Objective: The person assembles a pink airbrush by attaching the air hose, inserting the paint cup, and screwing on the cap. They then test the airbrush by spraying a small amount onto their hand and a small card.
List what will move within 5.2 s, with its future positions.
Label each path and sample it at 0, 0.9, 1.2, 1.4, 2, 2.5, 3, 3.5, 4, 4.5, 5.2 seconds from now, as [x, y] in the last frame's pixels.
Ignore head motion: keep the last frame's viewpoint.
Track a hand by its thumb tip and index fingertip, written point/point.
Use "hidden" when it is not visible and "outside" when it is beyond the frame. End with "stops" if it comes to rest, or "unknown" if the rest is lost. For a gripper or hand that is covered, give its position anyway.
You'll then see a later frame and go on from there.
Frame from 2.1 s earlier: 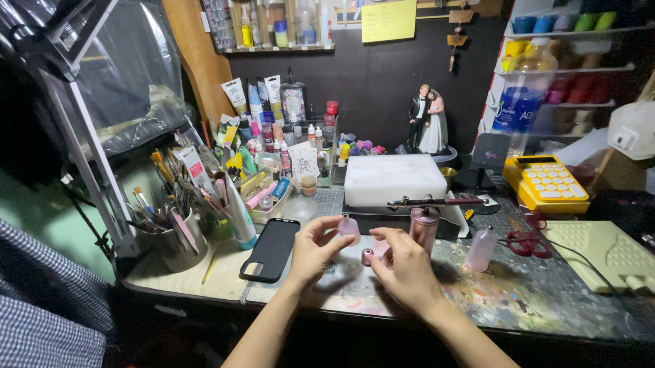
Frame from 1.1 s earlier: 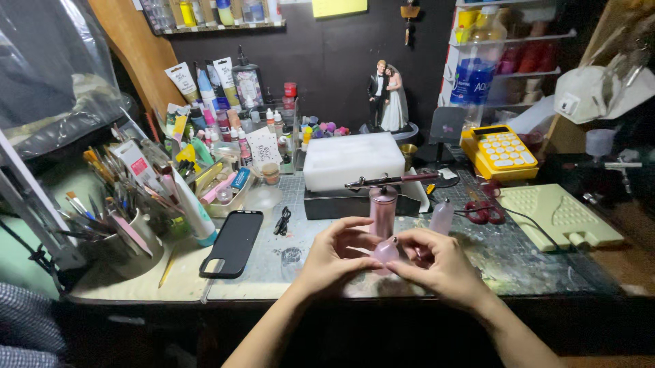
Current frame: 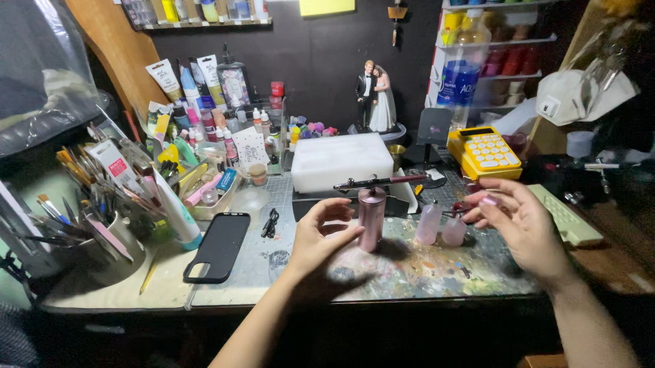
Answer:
pink cordless airbrush: [372, 210] [366, 200] [364, 203] [364, 203] [360, 207] stops
small pink metal paint cup: [489, 201] [355, 162] [351, 166] [351, 167] [352, 166] [347, 167] [345, 169] [345, 169] [345, 166] [349, 167] [349, 170]
left hand: [358, 231]/[348, 202] [353, 183]/[357, 171] [353, 184]/[355, 171] [352, 183]/[356, 170] [348, 182]/[351, 166] [349, 183]/[351, 164] [348, 182]/[352, 172] [351, 185]/[353, 168] [346, 179]/[352, 169] [353, 189]/[349, 162] [360, 196]/[347, 163]
right hand: [488, 209]/[484, 190] [365, 164]/[354, 149] [362, 169]/[349, 155] [360, 168]/[348, 156] [347, 177]/[354, 157] [354, 173]/[352, 158] [347, 167]/[338, 151] [343, 166]/[341, 162] [348, 156]/[336, 141] [344, 151]/[350, 153] [349, 169]/[355, 158]

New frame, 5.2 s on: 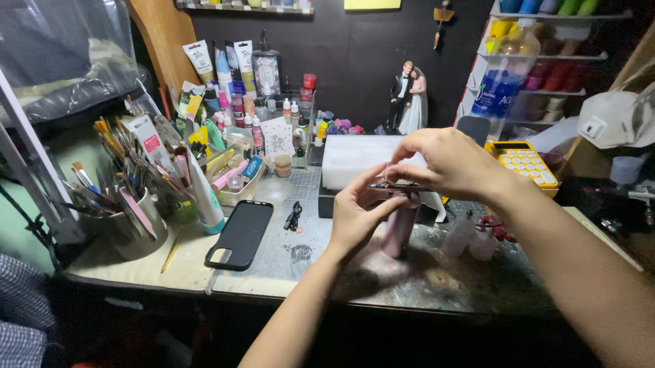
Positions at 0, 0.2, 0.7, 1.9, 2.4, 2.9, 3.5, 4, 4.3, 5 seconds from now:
pink cordless airbrush: [402, 217] [403, 213] [404, 214] [405, 214] [405, 214] [406, 211] [380, 198] [377, 200] [376, 197] [381, 197]
small pink metal paint cup: [392, 174] [393, 173] [392, 174] hidden hidden [392, 171] [363, 148] [353, 154] [352, 151] [363, 144]
left hand: [399, 203]/[387, 166] [408, 225]/[398, 191] [409, 229]/[410, 192] [406, 231]/[406, 192] [408, 229]/[406, 193] [412, 247]/[408, 204] [385, 215]/[391, 201] [383, 213]/[391, 204] [377, 210]/[386, 202] [377, 206]/[382, 191]
right hand: [393, 173]/[398, 162] [400, 173]/[385, 156] [391, 175]/[385, 169] [378, 175]/[414, 175] [381, 163]/[402, 167] [457, 177]/[467, 164] [399, 217]/[390, 199] [392, 221]/[389, 194] [396, 220]/[389, 192] [397, 218]/[380, 202]

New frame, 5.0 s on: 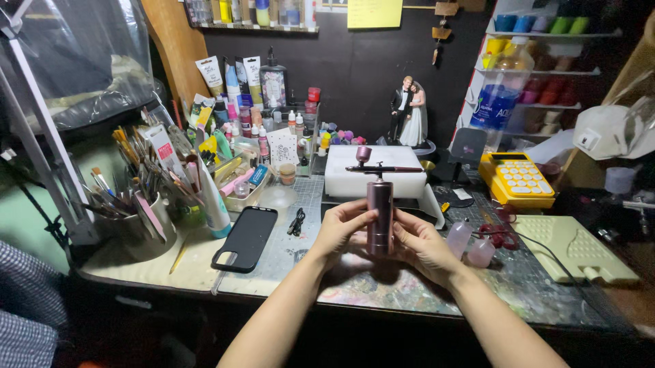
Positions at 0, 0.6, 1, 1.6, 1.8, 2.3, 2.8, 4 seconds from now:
pink cordless airbrush: [380, 203] [390, 213] [395, 216] [394, 214] [393, 214] [391, 216] [395, 216] [396, 224]
small pink metal paint cup: [363, 153] [378, 161] [376, 164] [385, 164] [383, 164] [381, 164] [384, 164] [374, 177]
left hand: [375, 212]/[381, 198] [381, 222]/[394, 213] [385, 221]/[393, 223] [398, 248]/[394, 212] [395, 253]/[389, 217] [396, 253]/[389, 210] [344, 199]/[392, 210] [286, 188]/[327, 166]
right hand: [394, 224]/[379, 209] [399, 210]/[403, 176] [405, 202]/[395, 167] [407, 197]/[405, 169] [409, 197]/[402, 169] [406, 201]/[401, 169] [410, 197]/[401, 168] [406, 200]/[389, 178]

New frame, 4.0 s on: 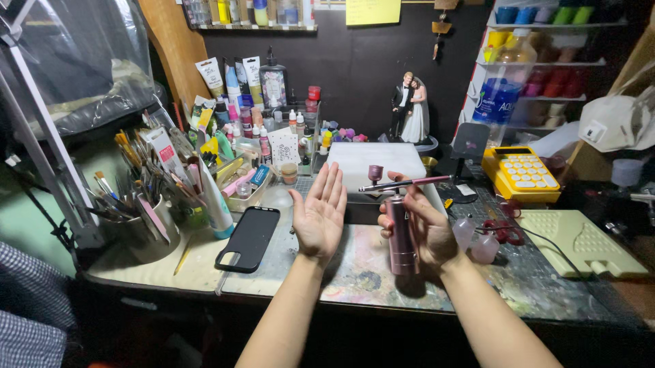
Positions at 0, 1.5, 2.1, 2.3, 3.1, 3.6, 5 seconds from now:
pink cordless airbrush: [398, 220] [397, 237] [398, 236] [400, 235] [401, 230] [399, 231] [377, 162]
small pink metal paint cup: [375, 173] [361, 194] [362, 194] [365, 191] [367, 186] [364, 187] [355, 118]
right hand: [408, 195]/[390, 173] [397, 213]/[381, 188] [398, 213]/[383, 190] [402, 212]/[380, 185] [403, 205]/[382, 182] [401, 207]/[381, 182] [378, 137]/[375, 123]

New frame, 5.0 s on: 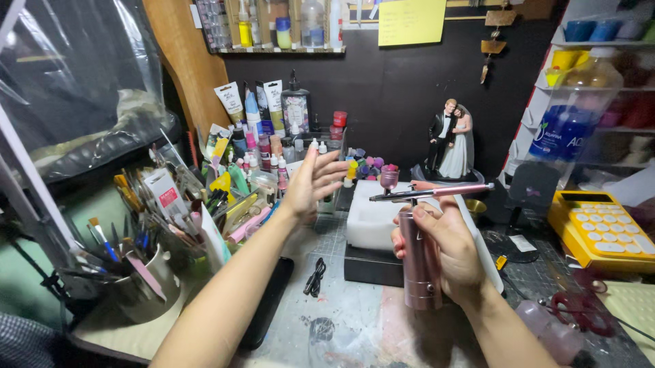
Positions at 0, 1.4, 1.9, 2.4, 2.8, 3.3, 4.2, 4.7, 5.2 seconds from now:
pink cordless airbrush: [419, 241] [422, 235] [442, 257] [535, 354] [547, 365] [551, 366] [545, 364] [541, 358] [540, 357]
small pink metal paint cup: [389, 178] [399, 177] [415, 191] [501, 244] [510, 252] [505, 253] [497, 249] stops
white dotted Best Wishes card: hidden hidden [332, 170] [381, 234] [387, 243] [390, 250] [394, 251] stops
left hand: [312, 141]/[341, 148] [324, 162]/[323, 162] [311, 155]/[309, 152] [336, 241]/[342, 237] [339, 252]/[346, 245] [340, 260]/[348, 253] stops
right hand: [423, 209]/[416, 183] [425, 206]/[422, 191] [448, 226]/[439, 197] [540, 323]/[532, 246] [548, 336]/[538, 255] [552, 333]/[534, 254] [549, 326]/[527, 251] [554, 326]/[528, 249] [559, 325]/[529, 242]

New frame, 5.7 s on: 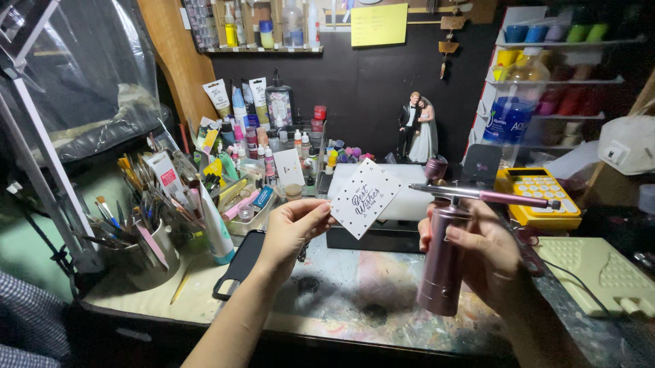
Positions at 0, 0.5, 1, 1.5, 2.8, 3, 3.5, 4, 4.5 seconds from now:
pink cordless airbrush: [445, 242] [447, 230] [449, 219] [444, 216] [440, 231] [441, 229] [442, 233] [445, 235] [457, 239]
small pink metal paint cup: [435, 169] [430, 160] [420, 150] [417, 147] [407, 162] [408, 161] [406, 165] [411, 164] [423, 171]
white dotted Best Wishes card: [363, 198] [362, 199] [360, 196] [353, 193] [351, 188] [352, 188] [351, 188] [349, 187] [331, 174]
left hand: [324, 207]/[331, 204] [322, 208]/[329, 205] [321, 205]/[328, 203] [313, 203]/[320, 201] [313, 200]/[320, 197] [312, 200]/[319, 197] [313, 200]/[320, 197] [310, 198]/[319, 196] [292, 187]/[298, 184]
right hand: [452, 231]/[435, 208] [480, 209]/[436, 200] [478, 214]/[435, 201] [463, 273]/[416, 205] [464, 296]/[417, 216] [459, 293]/[416, 214] [463, 296]/[418, 214] [464, 295]/[419, 219] [464, 248]/[430, 227]

